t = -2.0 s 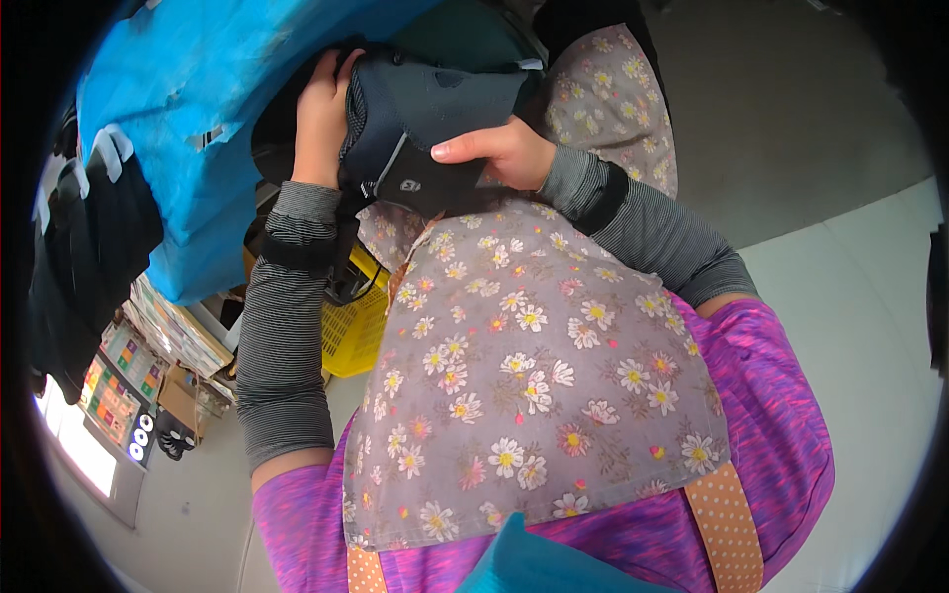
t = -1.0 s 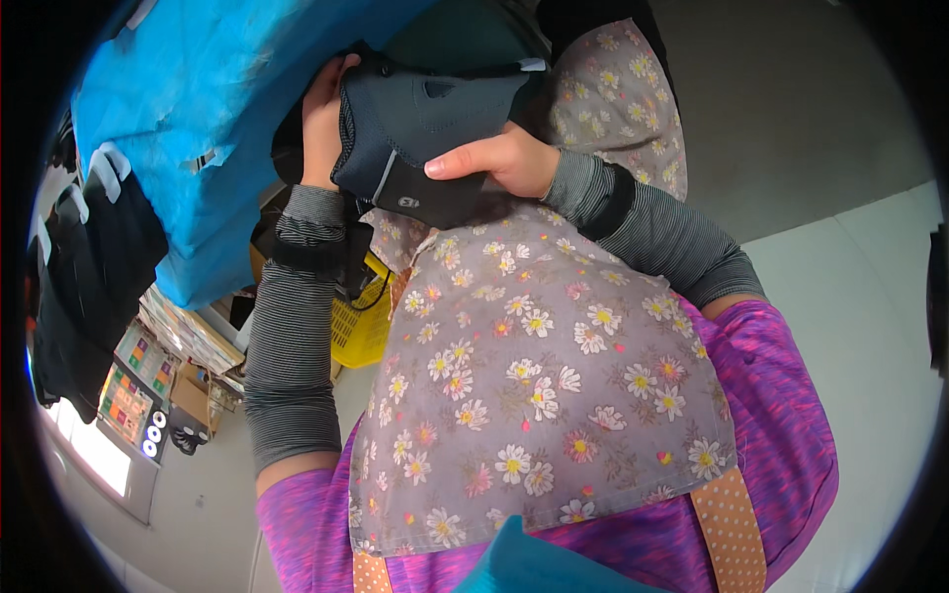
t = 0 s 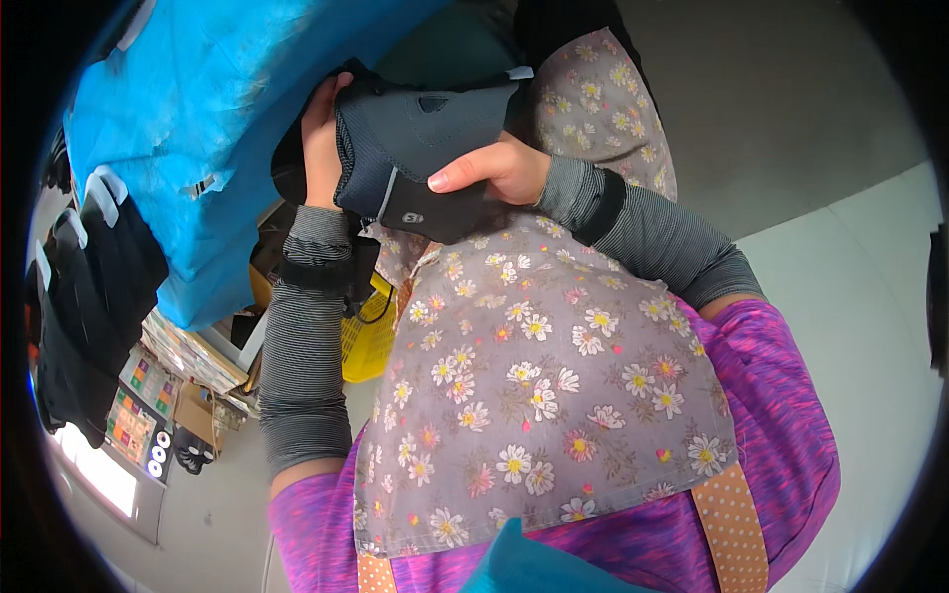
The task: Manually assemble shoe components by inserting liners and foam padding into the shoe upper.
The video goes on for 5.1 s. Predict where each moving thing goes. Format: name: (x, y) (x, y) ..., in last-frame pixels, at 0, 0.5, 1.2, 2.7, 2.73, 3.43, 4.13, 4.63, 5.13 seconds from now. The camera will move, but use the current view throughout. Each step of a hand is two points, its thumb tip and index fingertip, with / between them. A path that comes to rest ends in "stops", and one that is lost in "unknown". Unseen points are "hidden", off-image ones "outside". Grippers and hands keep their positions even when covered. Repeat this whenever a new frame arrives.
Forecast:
black and navy shoe upper with mesh liner: (397, 151) (393, 139) (387, 146) (379, 153) (378, 153) (393, 136) (385, 141) (392, 144) (384, 145)
left hand: (366, 94)/(359, 74) (301, 81)/(318, 82) (286, 142)/(287, 143) (319, 143)/(299, 146) (316, 144)/(297, 146) (313, 80)/(292, 93) (316, 90)/(306, 111) (340, 91)/(330, 92) (316, 99)/(302, 116)
right hand: (436, 180)/(398, 144) (428, 177)/(414, 142) (447, 128)/(421, 104) (409, 105)/(380, 122) (410, 105)/(381, 123) (431, 94)/(400, 109) (421, 136)/(400, 120) (420, 154)/(396, 136) (412, 150)/(391, 136)

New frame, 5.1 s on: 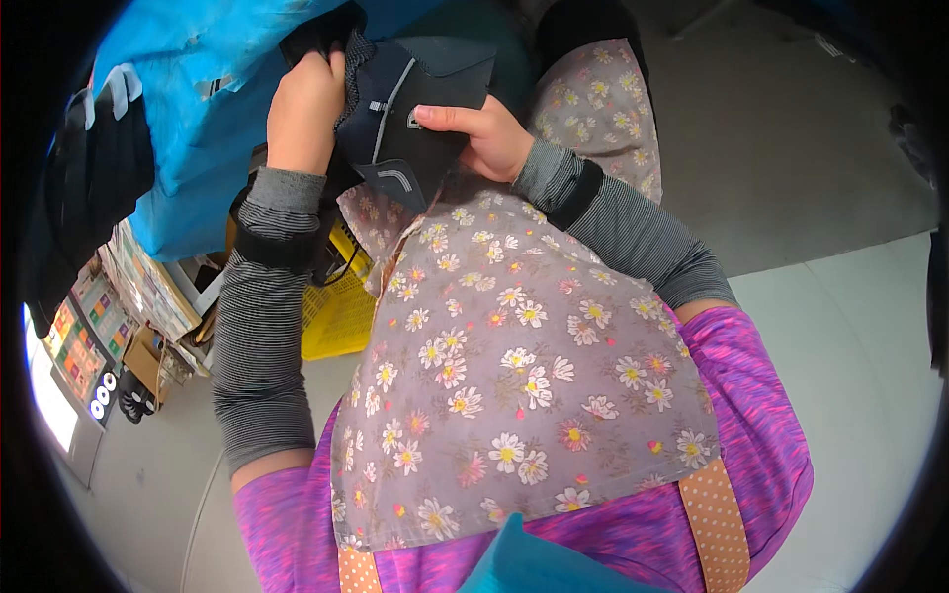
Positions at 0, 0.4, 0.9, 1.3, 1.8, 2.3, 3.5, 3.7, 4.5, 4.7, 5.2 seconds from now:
black and navy shoe upper with mesh liner: (394, 107) (392, 110) (392, 103) (395, 105) (391, 92) (396, 101) (396, 113) (413, 102) (428, 112) (443, 120) (441, 123)
left hand: (342, 50)/(323, 65) (349, 55)/(343, 55) (340, 42)/(328, 60) (348, 43)/(348, 43) (313, 50)/(333, 62) (288, 108)/(330, 111) (304, 117)/(277, 91) (324, 57)/(287, 57) (323, 38)/(305, 34) (348, 40)/(320, 44) (358, 65)/(334, 46)
right hand: (422, 114)/(404, 98) (419, 123)/(400, 110) (429, 113)/(411, 96) (430, 115)/(409, 103) (436, 113)/(419, 98) (478, 100)/(457, 82) (466, 142)/(436, 105) (505, 88)/(460, 65) (501, 63)/(450, 56) (494, 56)/(439, 57) (496, 57)/(443, 58)

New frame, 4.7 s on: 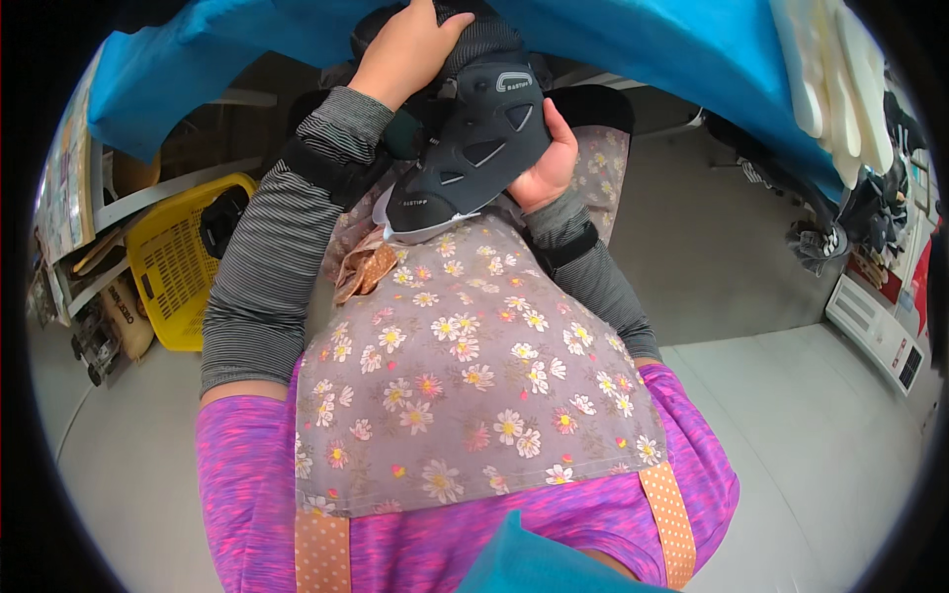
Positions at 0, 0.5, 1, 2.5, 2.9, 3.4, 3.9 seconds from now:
black and navy shoe upper with mesh liner: (477, 126) (475, 128) (468, 134) (470, 142) (471, 138) (469, 146) (474, 138)
left hand: (457, 13)/outside (447, 38)/(440, 9) (459, 28)/(430, 15) (457, 26)/(429, 12) (460, 28)/(433, 19) (457, 22)/(431, 5) (468, 10)/outside
right hand: (548, 98)/(506, 75) (548, 99)/(505, 77) (546, 106)/(502, 86) (540, 105)/(501, 87) (540, 106)/(496, 90) (539, 106)/(494, 90) (543, 105)/(500, 85)

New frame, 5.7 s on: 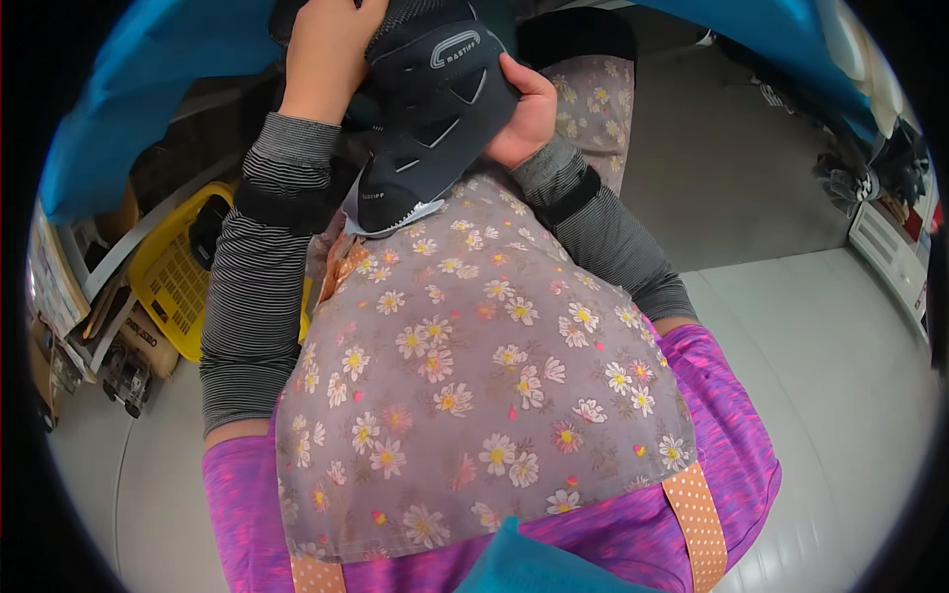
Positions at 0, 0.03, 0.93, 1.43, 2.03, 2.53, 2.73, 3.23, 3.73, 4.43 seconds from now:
black and navy shoe upper with mesh liner: (430, 96) (431, 98) (428, 92) (308, 110) hidden outside outside outside outside outside
left hand: outside outside (315, 13)/outside (135, 136)/(136, 166) unknown
right hand: (513, 52)/(459, 39) (512, 52)/(458, 41) (571, 53)/(470, 41) (514, 148)/(395, 138) (321, 67)/outside (282, 120)/(236, 11) (346, 53)/outside (491, 71)/outside (524, 82)/outside (443, 155)/(383, 112)

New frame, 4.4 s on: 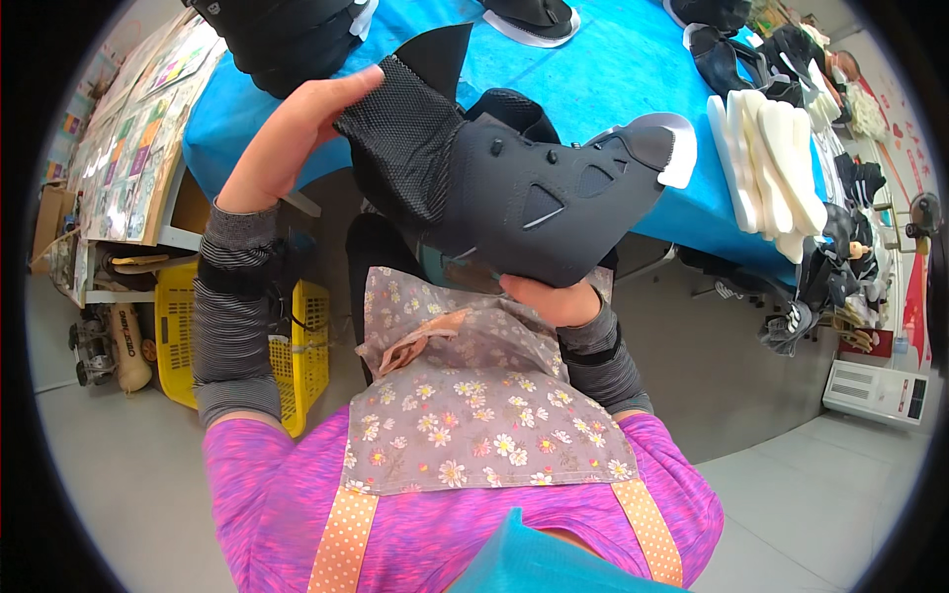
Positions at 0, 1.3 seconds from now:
black and navy shoe upper with mesh liner: (501, 181) (486, 211)
left hand: (351, 71)/(377, 73) (418, 175)/(433, 161)
right hand: (507, 280)/(492, 248) (526, 299)/(510, 253)

